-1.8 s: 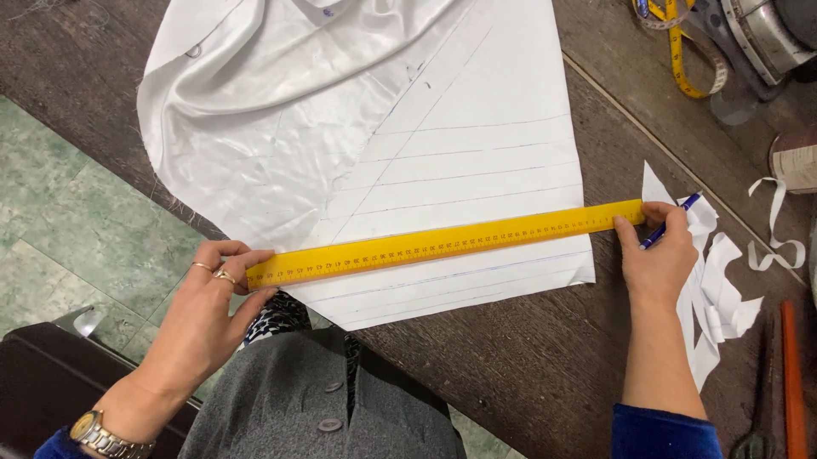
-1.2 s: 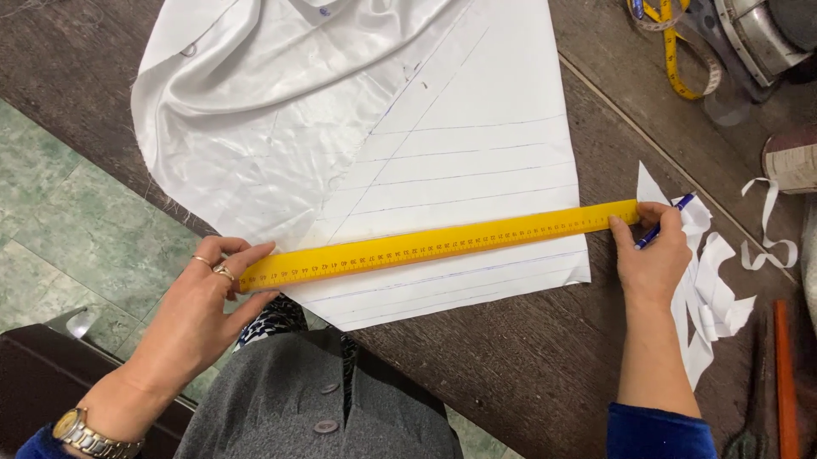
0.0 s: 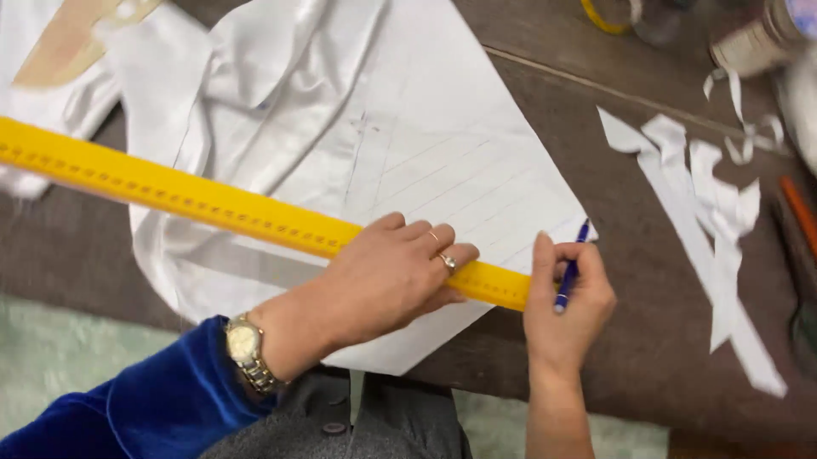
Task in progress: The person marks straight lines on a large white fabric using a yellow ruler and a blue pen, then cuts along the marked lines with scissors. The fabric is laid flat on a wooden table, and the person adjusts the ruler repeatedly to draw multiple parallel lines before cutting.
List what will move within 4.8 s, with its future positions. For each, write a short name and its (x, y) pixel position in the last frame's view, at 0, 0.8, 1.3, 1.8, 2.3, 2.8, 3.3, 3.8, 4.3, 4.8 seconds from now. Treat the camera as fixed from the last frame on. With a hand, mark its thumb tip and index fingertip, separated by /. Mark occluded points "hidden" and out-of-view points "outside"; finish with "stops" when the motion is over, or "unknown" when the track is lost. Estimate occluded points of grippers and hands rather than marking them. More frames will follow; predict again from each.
yellow ruler: (236, 210) (226, 182) (244, 184) stops
blue pen: (572, 266) (394, 437) outside (372, 458) outside outside (343, 447) (337, 433) stops
left hand: (461, 298)/(459, 259) (293, 286)/(337, 281) (299, 283)/(342, 282) stops
right hand: (544, 238)/(549, 266) outside/(417, 406) (375, 426)/(377, 417) (373, 424)/(379, 412) (369, 429)/(376, 415) (366, 428)/(373, 414) (342, 410)/(344, 397) (335, 398)/(336, 386) stops

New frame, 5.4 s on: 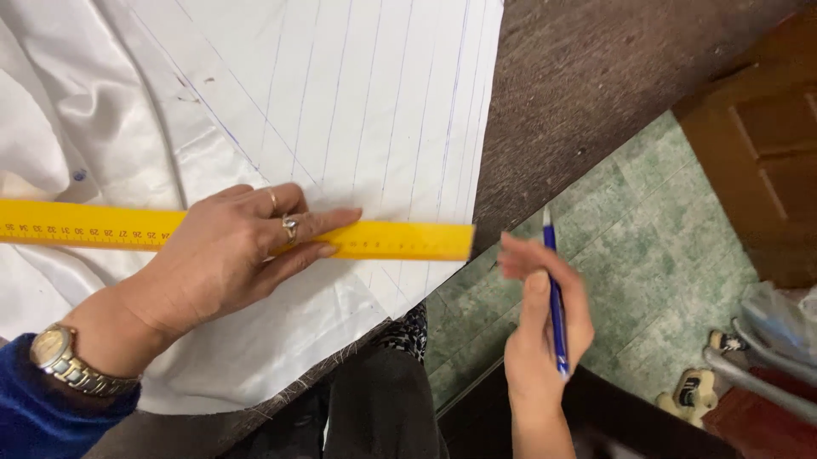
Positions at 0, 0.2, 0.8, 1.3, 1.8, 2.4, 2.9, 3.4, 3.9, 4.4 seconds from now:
yellow ruler: (153, 227) (98, 226) (334, 106) (402, 123) (411, 115) (413, 114) (411, 112) (411, 101) (410, 95) (413, 93)
blue pen: (555, 291) (537, 208) outside outside outside outside outside outside outside outside
left hand: (323, 251)/(355, 207) (348, 230)/(381, 178) (246, 317)/(191, 283) (353, 345)/(341, 325) (380, 333)/(357, 330) (380, 324)/(358, 335) (373, 320)/(357, 334) (373, 317)/(364, 334) (376, 325)/(363, 323) (376, 317)/(378, 319)
right hand: (540, 276)/(531, 247) (500, 195)/(508, 164) outside outside outside outside outside outside outside outside

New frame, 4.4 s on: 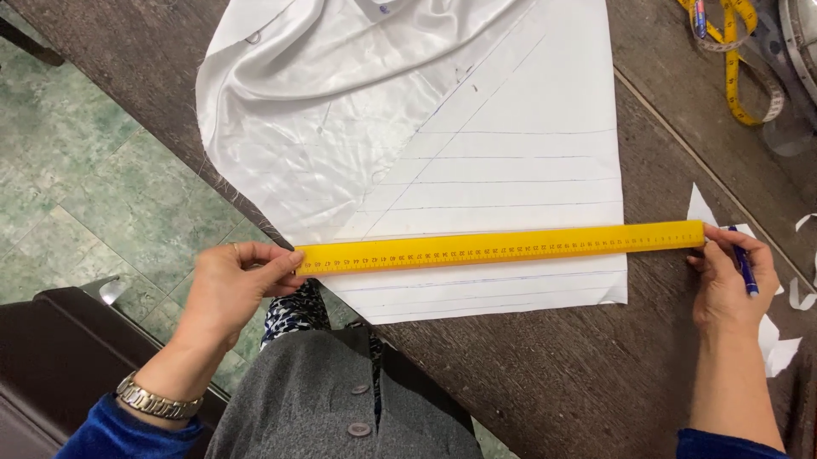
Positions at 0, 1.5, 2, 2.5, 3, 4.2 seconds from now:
blue pen: (743, 261) (743, 266) (741, 264) (737, 263) (737, 261) (507, 292)
left hand: (299, 255)/(296, 258) (301, 253)/(296, 259) (301, 254)/(292, 263) (299, 254)/(290, 261) (300, 252)/(291, 262) (333, 263)/(342, 257)
right hand: (704, 245)/(725, 237) (705, 244)/(726, 242) (706, 245)/(716, 239) (704, 244)/(715, 240) (703, 246)/(713, 239) (477, 279)/(476, 281)

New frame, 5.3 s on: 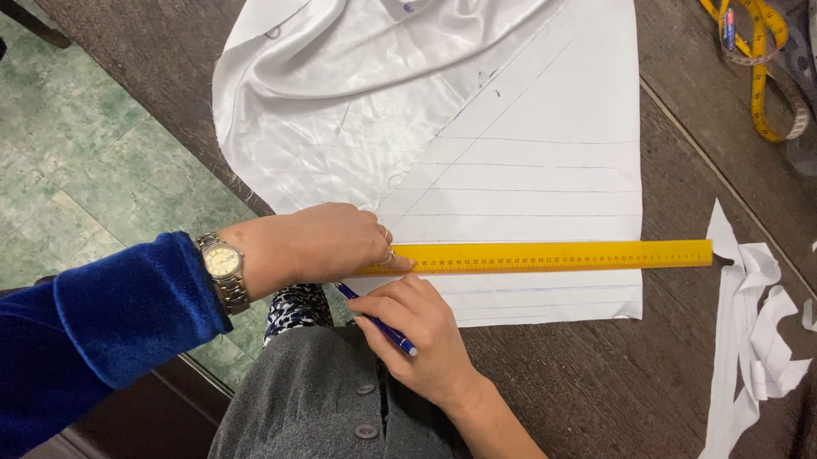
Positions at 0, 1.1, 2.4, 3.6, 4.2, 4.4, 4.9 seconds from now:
yellow ruler: (513, 258) (512, 257) (521, 257) (580, 255) (599, 250) (607, 248) (610, 249)
blue pen: (375, 319) (476, 319) (547, 317) (634, 314) (642, 308) (671, 305) (712, 311)
left hand: (370, 263)/(394, 270) (420, 268)/(419, 263) (490, 262)/(490, 267) (550, 250)/(551, 260) (575, 265)/(581, 256) (580, 265)/(587, 255) (581, 260)/(593, 259)
right hand: (358, 318)/(353, 308) (464, 316)/(458, 305) (548, 307)/(543, 299) (645, 297)/(643, 290) (656, 292)/(653, 285) (685, 288)/(681, 284) (737, 294)/(731, 286)

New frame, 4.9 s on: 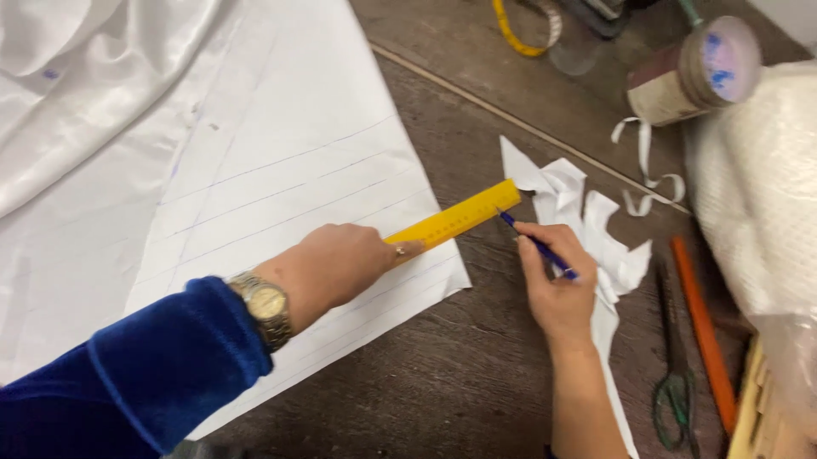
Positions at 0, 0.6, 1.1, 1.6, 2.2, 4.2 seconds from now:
yellow ruler: (387, 246) (384, 255) (367, 260) (310, 292) (311, 296) (324, 277)
large green-handled scissors: (674, 351) (674, 351) (668, 352) (725, 424) outside hidden
left hand: (361, 271)/(380, 261) (342, 267)/(361, 270) (320, 280)/(334, 275) (196, 310)/(224, 296) (133, 377)/(155, 359) (143, 347)/(165, 346)
right hand: (523, 235)/(516, 229) (651, 337)/(670, 308) (662, 408)/(692, 365) (637, 436)/(664, 440) outside unknown

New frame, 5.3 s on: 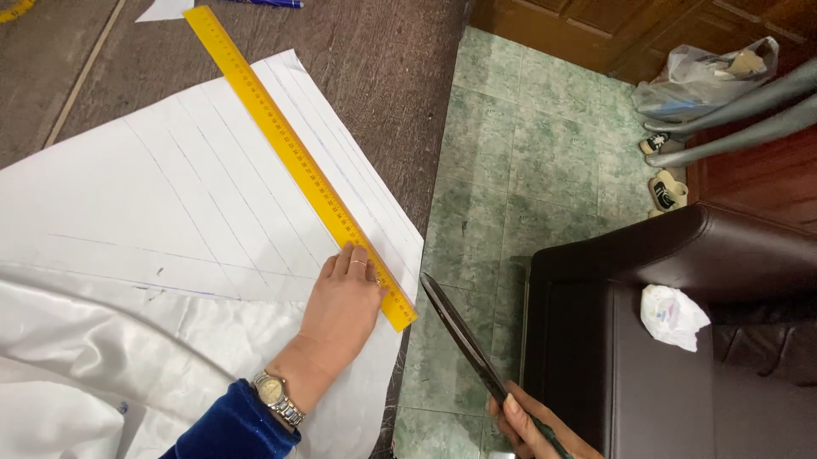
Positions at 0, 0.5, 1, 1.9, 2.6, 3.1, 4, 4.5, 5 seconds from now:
large green-handled scissors: (483, 366) (482, 370) (485, 374) (478, 366) (474, 364) (473, 363) (466, 359) stops
right hand: (491, 403)/(474, 408) (481, 396)/(456, 405) (511, 414)/(481, 424) (510, 447)/(497, 381) outside/(493, 374) (493, 450)/(473, 384) outside/(486, 377) (491, 411)/(460, 373) (461, 368)/(481, 406)

